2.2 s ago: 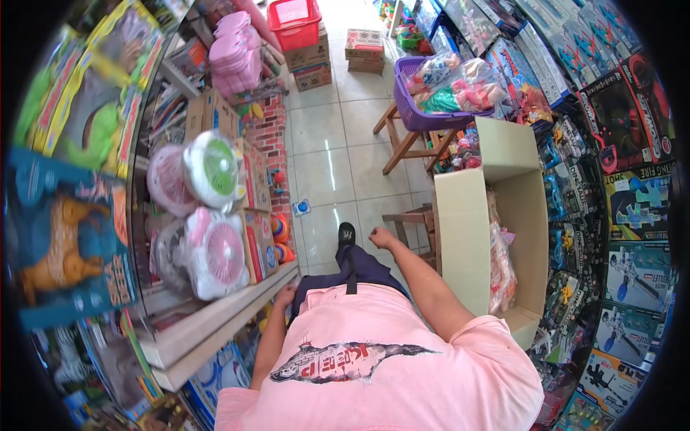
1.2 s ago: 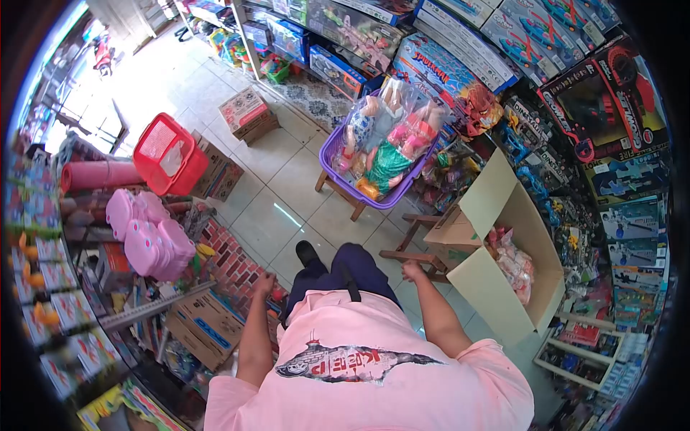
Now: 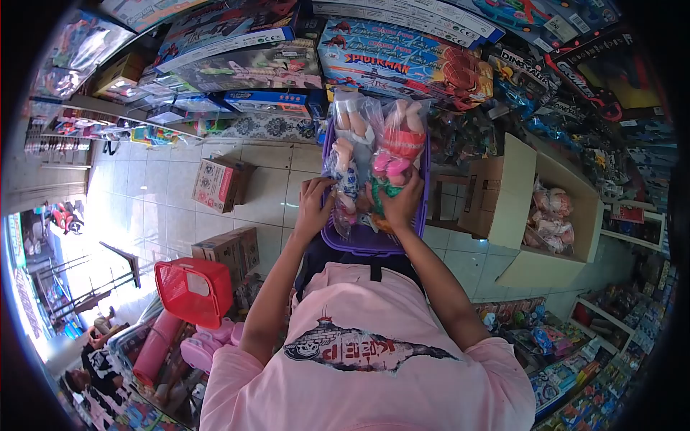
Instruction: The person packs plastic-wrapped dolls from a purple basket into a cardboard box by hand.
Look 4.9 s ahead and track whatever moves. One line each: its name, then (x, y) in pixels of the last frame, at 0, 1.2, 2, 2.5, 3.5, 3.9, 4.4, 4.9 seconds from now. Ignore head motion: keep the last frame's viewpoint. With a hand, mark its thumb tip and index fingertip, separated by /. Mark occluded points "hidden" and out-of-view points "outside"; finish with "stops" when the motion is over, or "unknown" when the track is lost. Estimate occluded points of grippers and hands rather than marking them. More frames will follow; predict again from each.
bagged doll in green dress: (383, 192) (302, 183) (298, 156) (298, 139) (388, 204) (441, 241) (504, 214) (516, 151)
bagged doll in blue floral outfit: (344, 180) (352, 176) (396, 165) (325, 167) (481, 309) (503, 339) (541, 338) (617, 291)
left hand: (333, 193)/(335, 181) (283, 195)/(282, 188) (271, 165)/(277, 153) (288, 173)/(291, 154) (382, 240)/(383, 231) (441, 283)/(436, 258) (502, 260)/(494, 235) (524, 189)/(510, 171)
right hand: (380, 185)/(416, 167) (326, 179)/(357, 170) (400, 181)/(409, 170) (332, 174)/(341, 161) (486, 330)/(485, 310) (499, 354)/(501, 344) (536, 351)/(538, 347) (610, 302)/(615, 298)

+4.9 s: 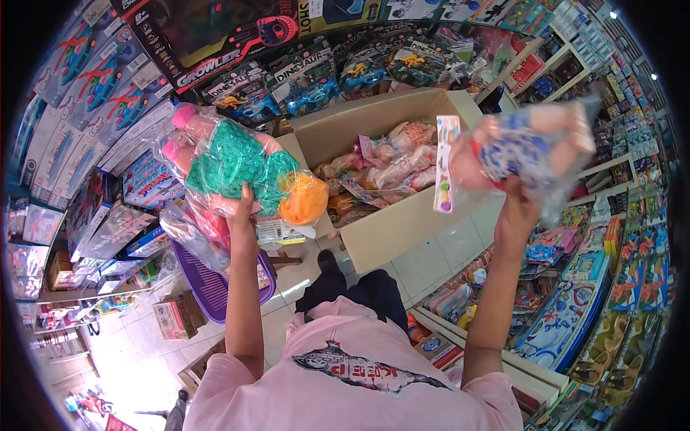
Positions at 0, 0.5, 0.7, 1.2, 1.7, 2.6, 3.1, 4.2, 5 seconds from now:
bagged doll in green dress: (239, 164) (227, 170) (230, 175) (261, 112) (389, 129) (365, 160) stops
bagged doll in blue floral outfit: (511, 153) (335, 157) stops
left hand: (246, 191)/(245, 183) (242, 191)/(243, 188) (243, 194)/(241, 188) (284, 145)/(276, 136) (382, 154)/(373, 132) (298, 212)/(293, 213) (308, 287)/(303, 295) (225, 327)/(227, 328) (202, 247)/(201, 247)
right hand: (510, 176)/(521, 162) (359, 148)/(343, 141) (351, 154)/(336, 141) (375, 111)/(375, 76) (414, 128)/(403, 102) (452, 188)/(459, 189) (393, 309)/(394, 313) (348, 302)/(348, 301) (215, 233)/(221, 222)

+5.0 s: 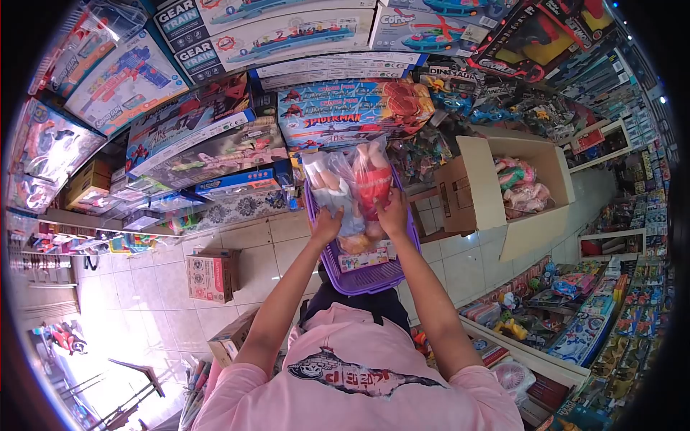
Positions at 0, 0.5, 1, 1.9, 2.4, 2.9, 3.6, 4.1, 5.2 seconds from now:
bagged doll in red dress: (372, 185) (378, 187) (392, 185) (273, 232) (325, 211) (450, 211) (457, 166) (435, 176) (569, 182)
bagged doll in pale blue dress: (335, 198) (334, 197) (332, 194) (345, 203) (471, 198) (564, 261) (569, 189) (515, 197) hidden
left hand: (342, 208)/(327, 207) (348, 215)/(339, 207) (376, 244)/(363, 200) (272, 253)/(272, 246) (314, 241)/(309, 224) (445, 240)/(435, 222) (457, 191)/(442, 175) (440, 203)/(421, 187) (570, 191)/(563, 177)
right hand: (378, 198)/(389, 188) (392, 203)/(395, 203) (430, 210)/(429, 215) (350, 221)/(365, 207) (460, 238)/(469, 214) (561, 282)/(566, 270) (581, 228)/(585, 213) (532, 194)/(523, 186) (584, 190)/(587, 159)

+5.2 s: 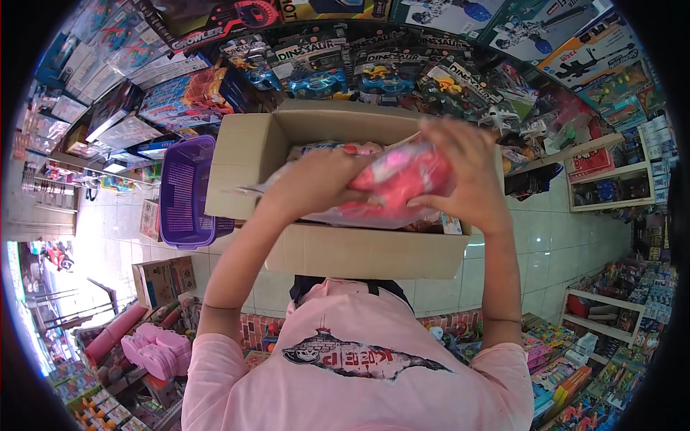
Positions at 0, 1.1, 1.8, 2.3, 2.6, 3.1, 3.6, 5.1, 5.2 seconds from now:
bagged doll in red dress: (396, 181) (374, 193) (369, 193) (384, 193) (378, 189) stops
large cardboard box: (361, 196) (361, 196) (361, 196) (355, 191) (348, 195) (364, 201) (370, 202) (378, 194) (376, 196)
left hand: (370, 197)/(365, 167) (359, 162)/(357, 145) (335, 180)/(328, 156) (264, 234)/(252, 222) (223, 240)/(227, 206) (262, 248)/(262, 225) (263, 258)/(259, 239) (440, 242)/(443, 222) (437, 242)/(442, 222)
right hand: (417, 202)/(427, 129) (379, 164)/(386, 138) (386, 179)/(393, 151) (331, 208)/(327, 186) (246, 231)/(250, 195) (314, 237)/(322, 213) (445, 266)/(465, 259) (465, 240)/(462, 224) (465, 242)/(462, 227)

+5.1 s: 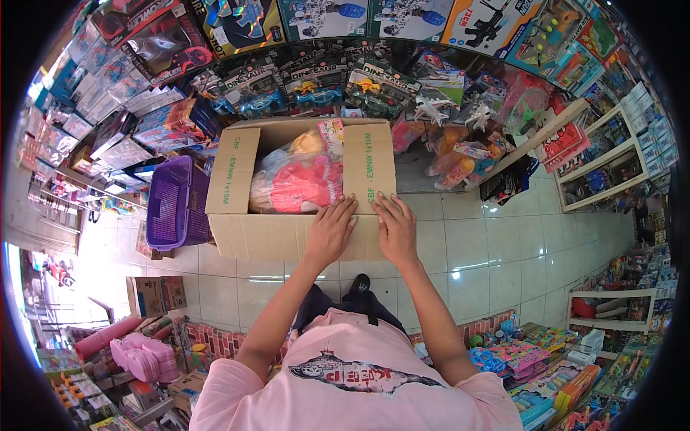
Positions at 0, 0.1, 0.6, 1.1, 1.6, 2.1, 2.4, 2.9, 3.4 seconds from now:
large cardboard box: (305, 189) (303, 190) (302, 197) (295, 176) (292, 167) (300, 169) (302, 172) (298, 198) (301, 191)
left hand: (354, 221)/(356, 202) (352, 222)/(354, 202) (301, 283)/(290, 257) (208, 208)/(182, 200) (216, 197)/(207, 193) (221, 178)/(199, 161) (221, 180)/(211, 169) (215, 211)/(207, 199) (230, 148)/(220, 137)
right hand: (385, 219)/(378, 203) (385, 221)/(378, 206) (397, 240)/(400, 223) (381, 216)/(390, 210) (382, 189)/(386, 187) (381, 176)/(404, 172) (377, 178)/(392, 177) (373, 204)/(390, 192) (374, 131)/(392, 128)

